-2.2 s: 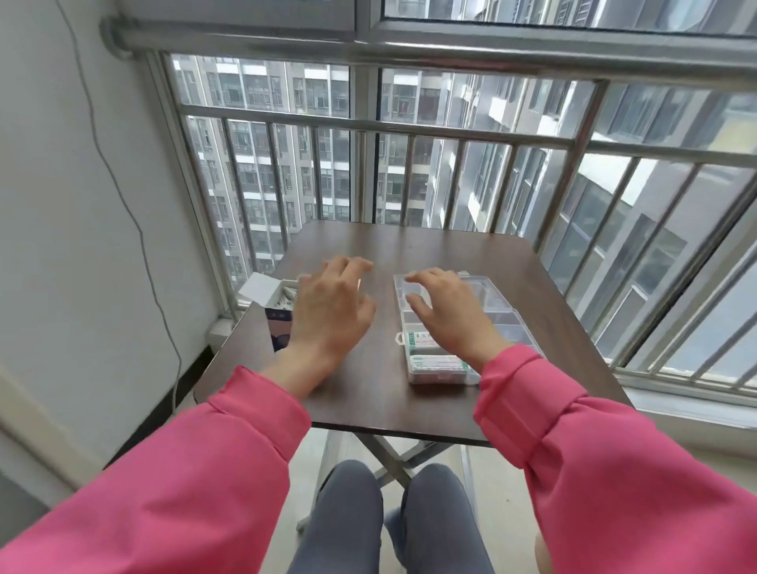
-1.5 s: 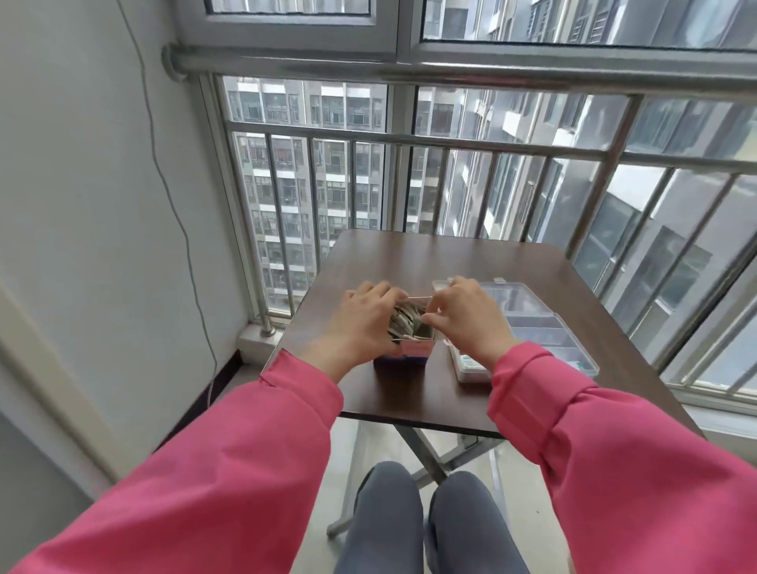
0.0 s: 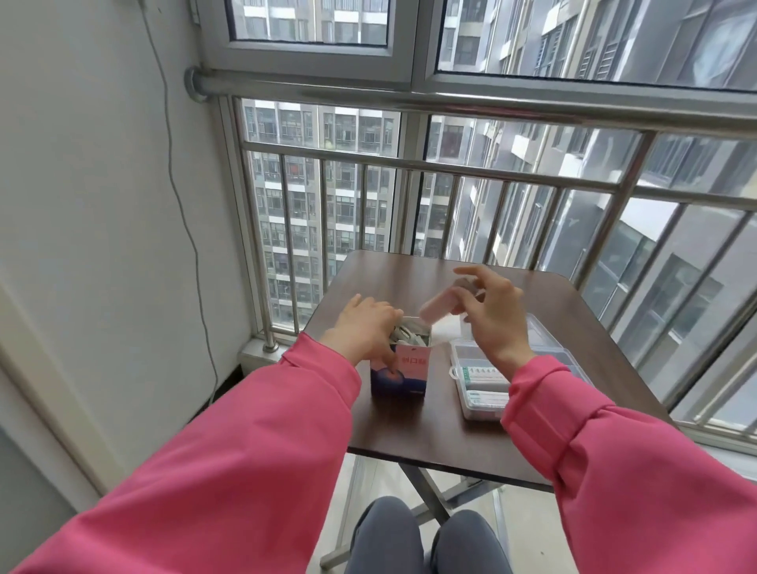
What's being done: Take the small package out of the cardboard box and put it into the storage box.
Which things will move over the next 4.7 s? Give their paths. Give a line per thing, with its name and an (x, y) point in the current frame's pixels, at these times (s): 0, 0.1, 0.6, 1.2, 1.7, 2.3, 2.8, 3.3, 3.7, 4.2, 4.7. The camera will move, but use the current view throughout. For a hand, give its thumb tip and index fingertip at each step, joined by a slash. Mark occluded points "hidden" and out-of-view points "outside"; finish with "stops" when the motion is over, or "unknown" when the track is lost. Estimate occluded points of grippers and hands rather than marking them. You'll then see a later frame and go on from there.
pink and navy cardboard box: (401, 357) (396, 353) (382, 339) stops
bunch of wrapped bandages: (445, 303) (451, 301) (502, 317) (508, 308) (496, 324) (465, 329) (473, 322) (464, 323) (465, 324) (468, 327) (480, 331)
wrapped bandage: hidden hidden hidden (522, 330) (516, 346) (493, 343) (486, 346) (476, 358) (472, 358) hidden hidden
left hand: (398, 362)/(398, 319) (391, 359)/(392, 313) (510, 307)/(509, 319) (513, 323)/(518, 322) (503, 343)/(507, 336) (461, 339)/(467, 347) (468, 329)/(472, 337) (457, 329)/(461, 337) (459, 330)/(463, 339) (460, 334)/(461, 344) (488, 341)/(489, 347)
right hand: (456, 286)/(454, 269) (467, 286)/(463, 273) (517, 312)/(511, 299) (537, 324)/(531, 316) (531, 330)/(530, 328) (513, 346)/(516, 332) (492, 339)/(493, 340) (484, 354)/(480, 350) (489, 342)/(480, 344) (486, 350)/(495, 369) (489, 328)/(492, 321)

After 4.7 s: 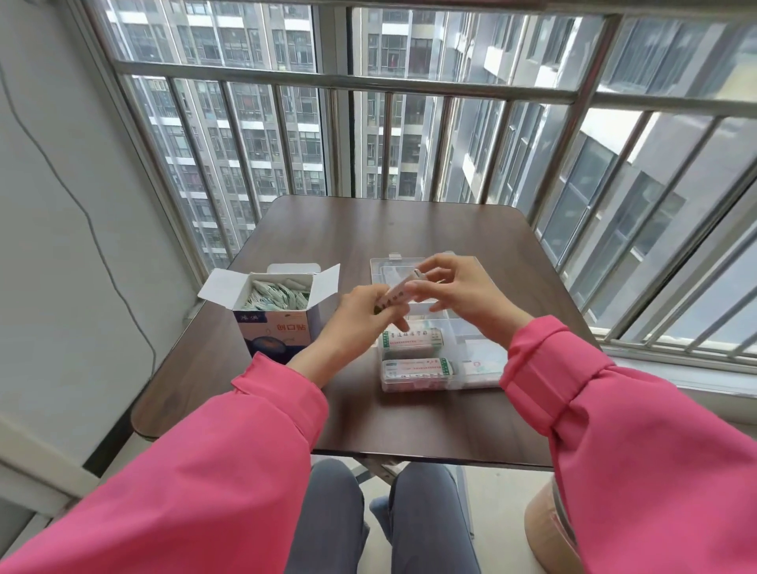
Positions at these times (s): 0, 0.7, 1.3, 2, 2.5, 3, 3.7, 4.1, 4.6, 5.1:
bunch of wrapped bandages: (397, 292) (386, 278) (368, 278) (374, 277) (384, 293) (386, 297) (402, 299) (394, 291) (371, 278) (376, 284)
wrapped bandage: hidden (410, 300) (406, 323) (403, 324) hidden hidden hidden hidden hidden hidden
wrapped bandage: hidden hidden hidden hidden hidden hidden hidden (411, 309) (419, 294) (400, 315)
left hand: (407, 303)/(408, 310) (394, 287)/(399, 285) (371, 280)/(364, 287) (371, 285)/(374, 287) (378, 297)/(381, 302) (377, 302)/(376, 311) (401, 296)/(412, 306) (395, 296)/(404, 301) (366, 284)/(368, 294) (374, 289)/(374, 298)
right hand: (406, 288)/(410, 278) (419, 294)/(424, 282) (415, 310)/(411, 308) (399, 306)/(409, 320) (422, 298)/(422, 322) (445, 301)/(444, 325) (417, 308)/(421, 298) (427, 296)/(443, 293) (435, 282)/(438, 283) (417, 312)/(411, 307)

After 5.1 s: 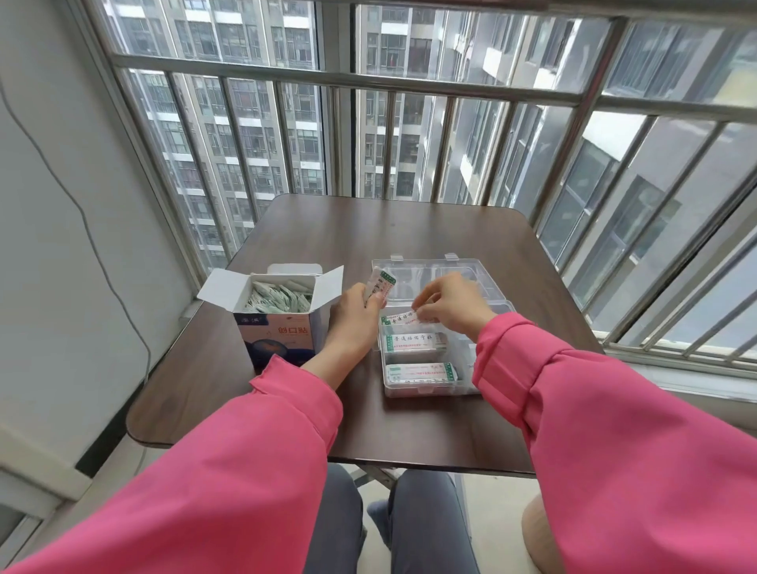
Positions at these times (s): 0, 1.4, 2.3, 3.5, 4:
bunch of wrapped bandages: (378, 286) (400, 291) (414, 288) (400, 292) (413, 321)
left hand: (377, 291)/(377, 301) (396, 290)/(385, 298) (408, 288)/(417, 296) (402, 297)/(399, 286) (399, 307)/(398, 303)
right hand: (420, 315)/(414, 310) (428, 310)/(417, 310) (420, 291)/(424, 292) (433, 272)/(425, 283) (428, 315)/(423, 315)

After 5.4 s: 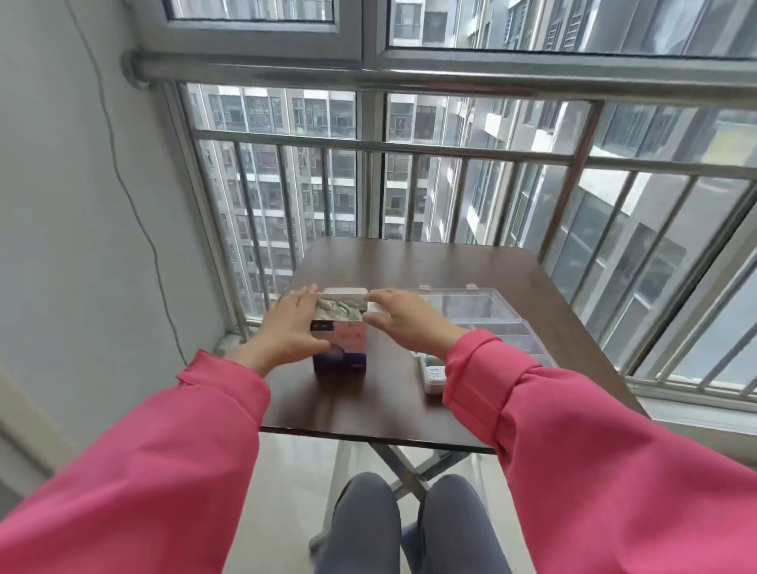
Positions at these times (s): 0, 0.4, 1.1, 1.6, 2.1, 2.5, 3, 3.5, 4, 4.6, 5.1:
bunch of wrapped bandages: hidden hidden hidden hidden hidden hidden hidden hidden (352, 321) (374, 280) (459, 309)
left hand: (338, 348)/(315, 282) (346, 366)/(322, 309) (346, 365)/(326, 311) (347, 359)/(332, 305) (348, 360)/(332, 303) (347, 360)/(332, 303) (346, 357)/(331, 302) (347, 356)/(332, 301) (346, 357)/(331, 299) (359, 296)/(346, 241) (452, 323)/(447, 332)
right hand: (365, 313)/(364, 296) (345, 327)/(352, 322) (352, 324)/(350, 329) (357, 316)/(359, 311) (358, 319)/(361, 313) (358, 317)/(366, 315) (351, 321)/(357, 314) (363, 312)/(359, 306) (359, 309)/(366, 303) (387, 279)/(387, 270) (467, 310)/(474, 299)

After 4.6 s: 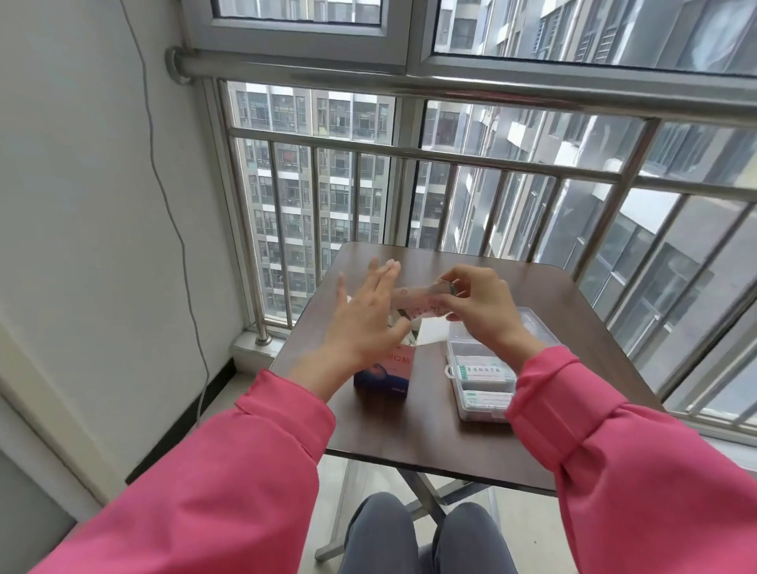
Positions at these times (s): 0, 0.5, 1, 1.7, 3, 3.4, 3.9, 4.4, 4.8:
bunch of wrapped bandages: (421, 297) (513, 336) (531, 367) (522, 354) (510, 360) (487, 344) (465, 331) (454, 328) (462, 329)
wrapped bandage: hidden hidden (567, 361) (565, 407) (574, 416) (574, 416) hidden hidden hidden
wrapped bandage: hidden hidden hidden hidden (524, 381) (526, 359) (489, 347) (476, 362) (473, 362)
left hand: (405, 313)/(394, 255) (504, 350)/(496, 359) (536, 370)/(545, 373) (516, 359)/(522, 357) (523, 373)/(524, 364) (483, 346)/(489, 354) (460, 341)/(461, 336) (453, 337)/(449, 320) (464, 330)/(460, 337)
right hand: (435, 297)/(435, 288) (521, 337)/(531, 327) (584, 356)/(572, 357) (582, 403)/(576, 399) (534, 365)/(549, 358) (534, 345)/(543, 345) (497, 334)/(504, 339) (479, 349)/(484, 346) (486, 351)/(482, 346)

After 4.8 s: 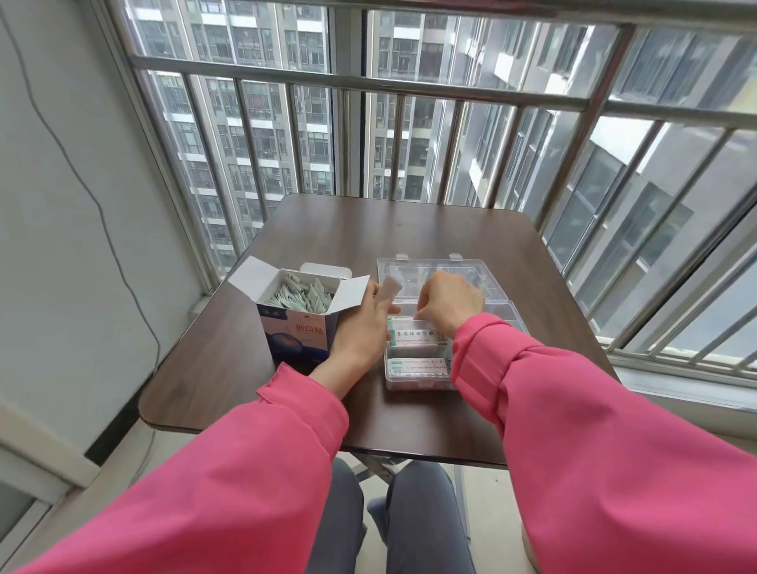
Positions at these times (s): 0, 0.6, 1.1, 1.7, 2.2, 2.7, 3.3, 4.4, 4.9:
pink and navy cardboard box: (300, 316) (300, 316) (300, 316) (300, 316) (300, 316) (300, 316) (310, 334) (285, 304) (285, 304)
bunch of wrapped bandages: (388, 290) (408, 304) (419, 299) (414, 316) hidden hidden hidden hidden hidden
bunch of wrapped bandages: hidden hidden hidden hidden hidden hidden (312, 302) (369, 284) (397, 293)
left hand: (390, 291)/(386, 299) (419, 307)/(419, 297) (404, 296)/(402, 291) (389, 307)/(402, 306) (400, 305)/(404, 300) (376, 289)/(377, 271) (313, 331)/(302, 280) (361, 269)/(380, 287) (400, 300)/(387, 287)
right hand: (423, 311)/(419, 306) (421, 302)/(427, 298) (436, 298)/(437, 290) (430, 311)/(421, 311) (446, 301)/(425, 302) (425, 292)/(404, 283) (310, 296)/(324, 292) (385, 262)/(394, 264) (427, 309)/(430, 298)

